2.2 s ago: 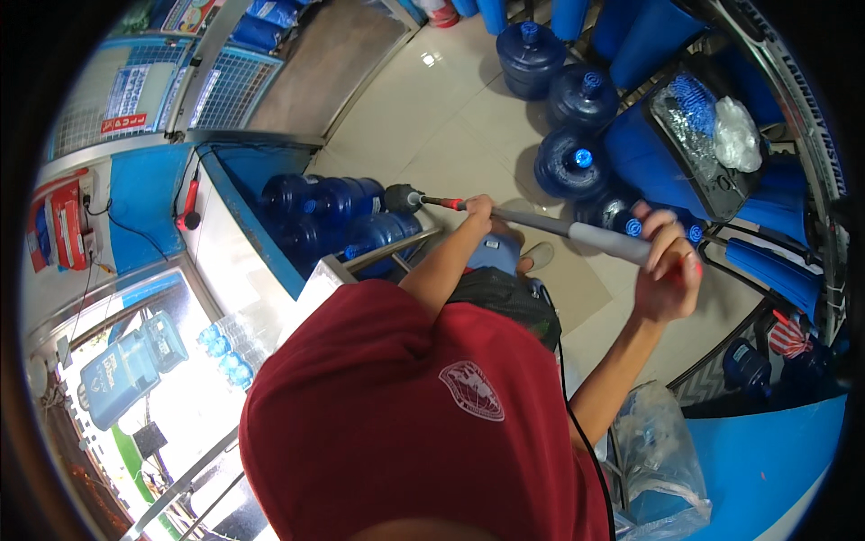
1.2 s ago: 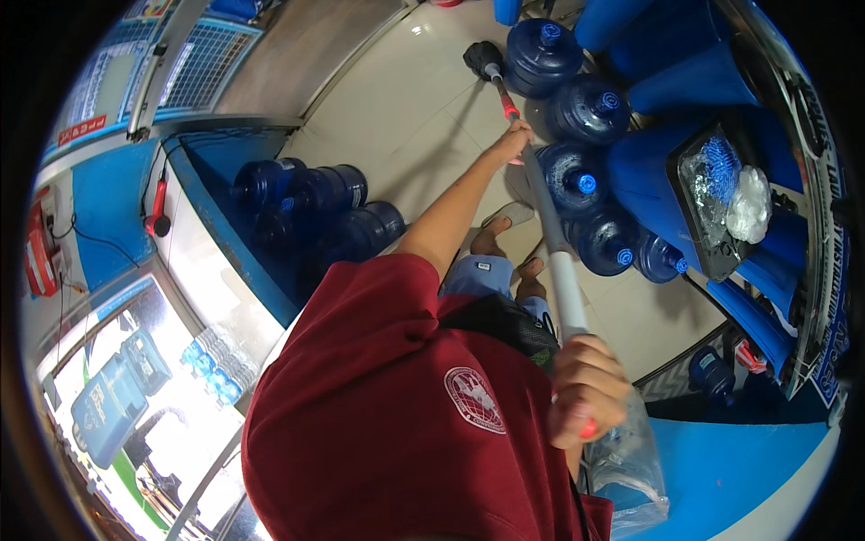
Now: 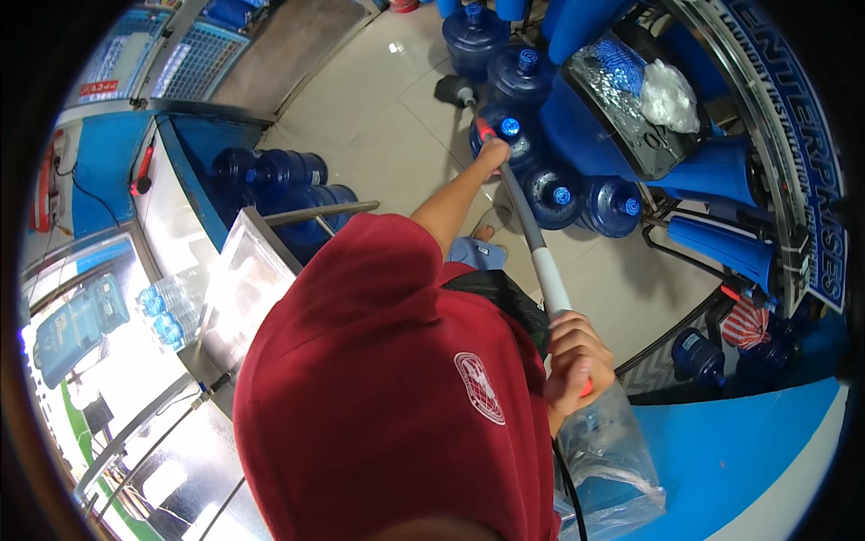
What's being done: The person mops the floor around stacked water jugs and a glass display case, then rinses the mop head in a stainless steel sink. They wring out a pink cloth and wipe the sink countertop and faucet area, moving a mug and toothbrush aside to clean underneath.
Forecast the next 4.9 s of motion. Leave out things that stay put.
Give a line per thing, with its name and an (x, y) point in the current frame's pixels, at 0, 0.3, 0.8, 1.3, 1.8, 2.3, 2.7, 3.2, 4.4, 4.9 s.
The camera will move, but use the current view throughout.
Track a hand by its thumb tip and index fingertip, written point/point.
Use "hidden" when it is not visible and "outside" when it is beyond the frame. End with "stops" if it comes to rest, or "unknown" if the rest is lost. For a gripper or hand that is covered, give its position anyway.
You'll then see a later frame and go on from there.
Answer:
string mop with gray and red handle: (511, 183) (507, 178) (500, 256) (559, 275) (522, 294) (540, 294) (578, 278) (546, 323) (596, 350) (668, 365)
left hand: (509, 152)/(510, 155) (510, 161)/(507, 157) (472, 218)/(470, 214) (541, 225)/(535, 215) (493, 257)/(490, 253) (536, 259)/(533, 258) (570, 254)/(574, 252) (513, 276)/(517, 277) (550, 311)/(548, 310) (633, 325)/(627, 331)
right hand: (579, 356)/(558, 369) (654, 346)/(628, 361) (677, 335)/(656, 362) (664, 446)/(651, 444) (697, 360)/(682, 383) (724, 424)/(701, 442) (760, 442)/(736, 459) (723, 394)/(706, 412) (732, 393)/(717, 414) (764, 459)/(747, 471)

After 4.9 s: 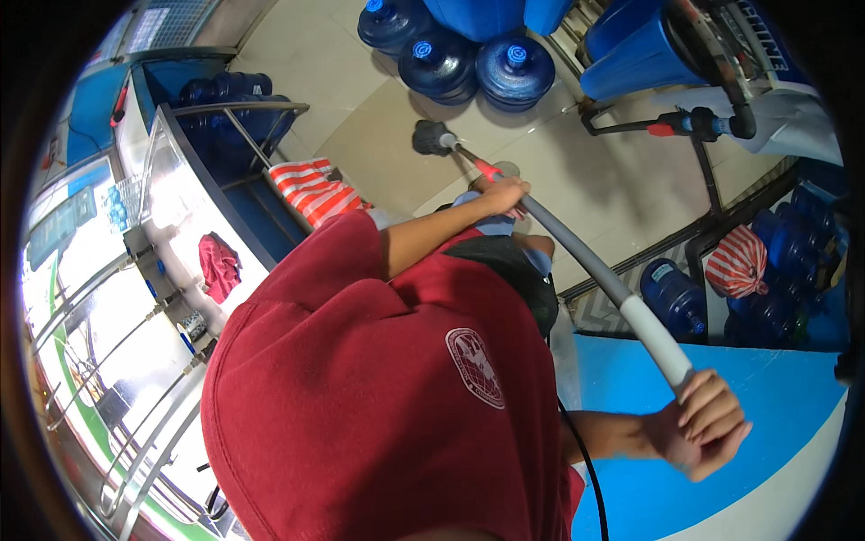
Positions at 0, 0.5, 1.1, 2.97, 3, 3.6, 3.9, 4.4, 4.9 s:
string mop with gray and red handle: (531, 206) (604, 220) (500, 253) (631, 324) (632, 320) (620, 298) (532, 280) (678, 265) (728, 204)
left hand: (526, 188)/(523, 199) (572, 178)/(572, 183) (479, 220)/(460, 196) (621, 273)/(625, 268) (624, 269)/(627, 264) (605, 251)/(607, 244) (510, 245)/(513, 238) (662, 253)/(669, 240) (718, 197)/(712, 188)
right hand: (740, 427)/(696, 443) (744, 445)/(727, 426) (593, 330)/(597, 331) (628, 485)/(632, 467) (627, 478)/(631, 460) (746, 427)/(730, 415) (669, 359)/(652, 350) (813, 377)/(801, 372) unknown

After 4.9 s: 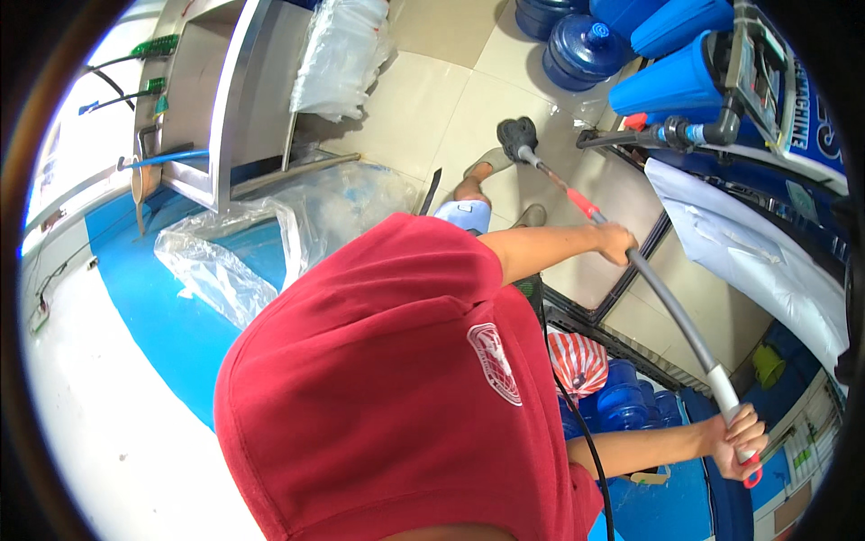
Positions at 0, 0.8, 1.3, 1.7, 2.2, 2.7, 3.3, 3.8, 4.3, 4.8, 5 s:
string mop with gray and red handle: (632, 256) (571, 261) (603, 297) (472, 194) (509, 241) (547, 268) (441, 213) (486, 238) (533, 234) (508, 251) (501, 246)
left hand: (624, 264)/(625, 256) (549, 243)/(547, 237) (593, 299)/(593, 287) (486, 189)/(485, 181) (522, 226)/(519, 214) (547, 254)/(549, 250) (440, 148)/(434, 144) (498, 188)/(506, 198) (539, 211)/(542, 217) (425, 105)/(447, 115) (381, 52)/(395, 62)
right hand: (754, 470)/(742, 452) (689, 432)/(678, 418) (726, 482)/(719, 464) (639, 359)/(619, 342) (636, 497)/(615, 475) (647, 498)/(634, 481) (592, 528)/(581, 507) outside (526, 260)/(541, 252) (528, 361)/(539, 358) (521, 366)/(534, 358)

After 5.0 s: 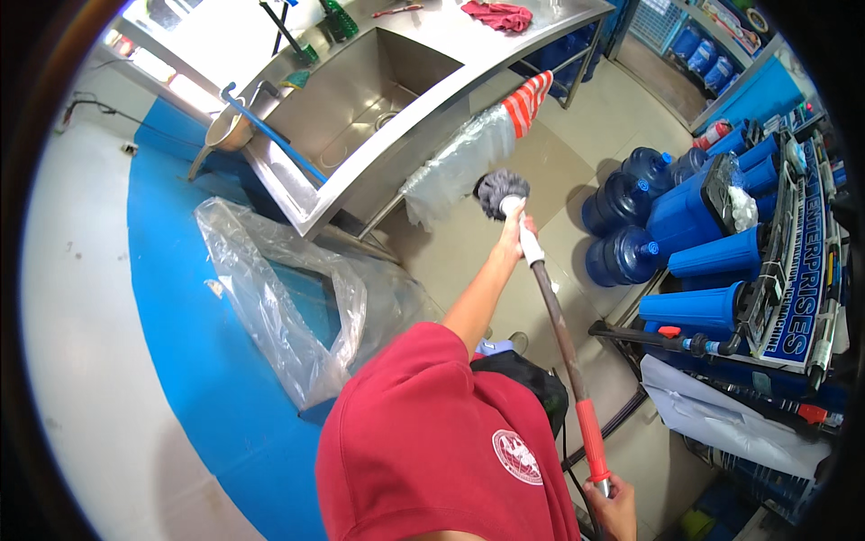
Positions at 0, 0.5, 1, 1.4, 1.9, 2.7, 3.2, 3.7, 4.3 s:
string mop with gray and red handle: (581, 399) (611, 326) (568, 201) (482, 160) (518, 121) (395, 139) (487, 132) (499, 138) (386, 136)
left hand: (522, 201)/(525, 216) (549, 123)/(541, 130) (443, 68)/(441, 87) (392, 84)/(389, 95) (413, 72)/(412, 82) (354, 85)/(360, 92) (401, 79)/(396, 89) (400, 75)/(393, 89) (349, 94)/(354, 100)
right hand: (585, 485)/(590, 481) (613, 404)/(639, 371) (606, 254)/(620, 236) (494, 214)/(512, 213) (559, 155)/(555, 121) (388, 190)/(412, 188) (512, 155)/(505, 120) (526, 159)/(528, 138) (391, 205)/(410, 192)

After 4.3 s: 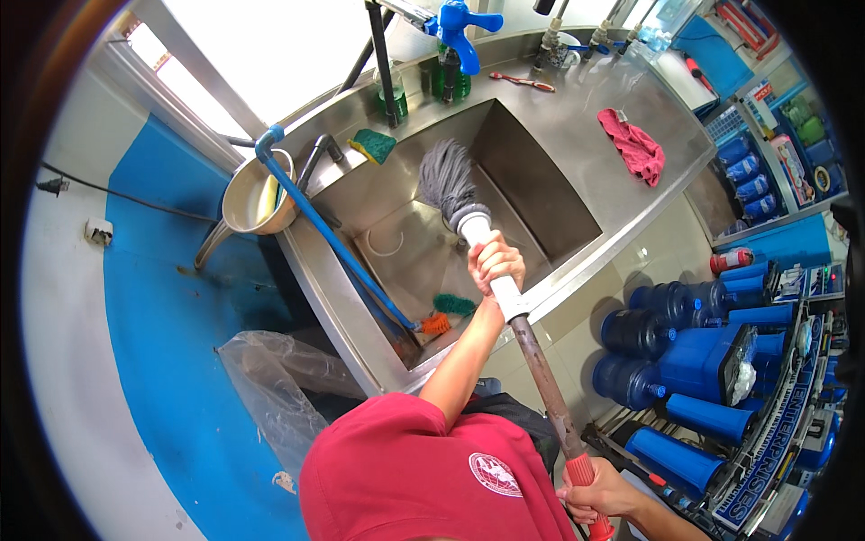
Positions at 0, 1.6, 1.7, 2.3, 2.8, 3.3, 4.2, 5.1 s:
string mop with gray and red handle: (551, 400) (746, 442) (757, 439) (649, 318) (570, 290) (445, 406) (433, 401) (461, 386)
pink cloth: (634, 146) (634, 146) (634, 146) (634, 146) (634, 146) (634, 146) (634, 146) (647, 130)
left hand: (475, 243)/(477, 251) (722, 323)/(718, 334) (741, 345)/(740, 355) (601, 323)/(597, 314) (582, 297)/(575, 309) (387, 370)/(407, 381) (358, 381)/(336, 391) (418, 394)/(386, 439)

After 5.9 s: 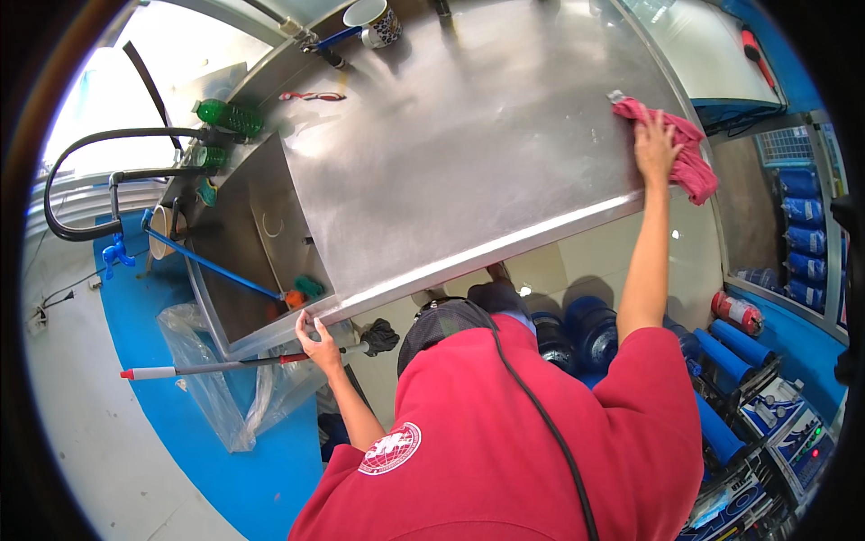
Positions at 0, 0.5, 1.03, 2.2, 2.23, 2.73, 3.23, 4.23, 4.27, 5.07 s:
pink cloth: (672, 146) (446, 176) (573, 145) (643, 66) (637, 56) (415, 129) (651, 27) (321, 184) (309, 192) (203, 263)
left hand: (315, 318)/(301, 312) (351, 265)/(340, 249) (288, 306)/(286, 300) (335, 301)/(333, 292) (339, 299)/(337, 291) (334, 296)/(321, 295) (327, 297)/(319, 291) (367, 281)/(345, 272) (369, 282)/(345, 272) (204, 246)/(201, 240)
right hand: (632, 126)/(637, 105) (447, 190)/(434, 157) (553, 145)/(544, 113) (639, 46)/(649, 42) (631, 45)/(644, 36) (400, 135)/(374, 118) (650, 34)/(650, 18) (334, 204)/(315, 195) (316, 217)/(298, 208) (200, 215)/(192, 192)

